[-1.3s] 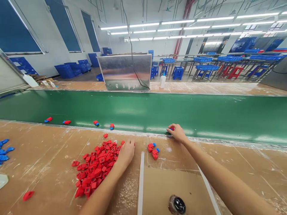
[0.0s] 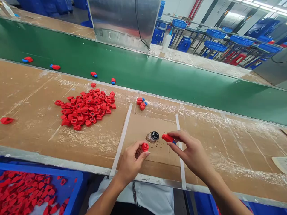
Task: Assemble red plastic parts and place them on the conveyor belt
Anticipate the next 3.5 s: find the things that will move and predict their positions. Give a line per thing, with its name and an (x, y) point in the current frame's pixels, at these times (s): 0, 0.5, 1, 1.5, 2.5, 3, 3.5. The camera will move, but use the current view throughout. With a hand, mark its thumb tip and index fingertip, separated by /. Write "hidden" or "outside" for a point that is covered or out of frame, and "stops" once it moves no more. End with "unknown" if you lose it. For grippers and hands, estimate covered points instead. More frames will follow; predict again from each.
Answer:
red plastic assembly with blue tip: (169, 139) (157, 139) (155, 139) (154, 140) (155, 153) (153, 157) (151, 157)
small red square plastic part: (145, 147) (147, 152) (147, 151) (147, 151) (149, 155) (149, 157) (147, 157)
left hand: (148, 150)/(148, 146) (151, 156)/(151, 154) (151, 155)/(151, 154) (151, 155)/(151, 154) (151, 160)/(154, 158) (152, 163)/(154, 161) (149, 161)/(152, 164)
right hand: (168, 141)/(167, 137) (159, 141)/(159, 138) (158, 142)/(157, 140) (159, 142)/(157, 140) (160, 157)/(154, 149) (158, 160)/(153, 153) (156, 160)/(150, 157)

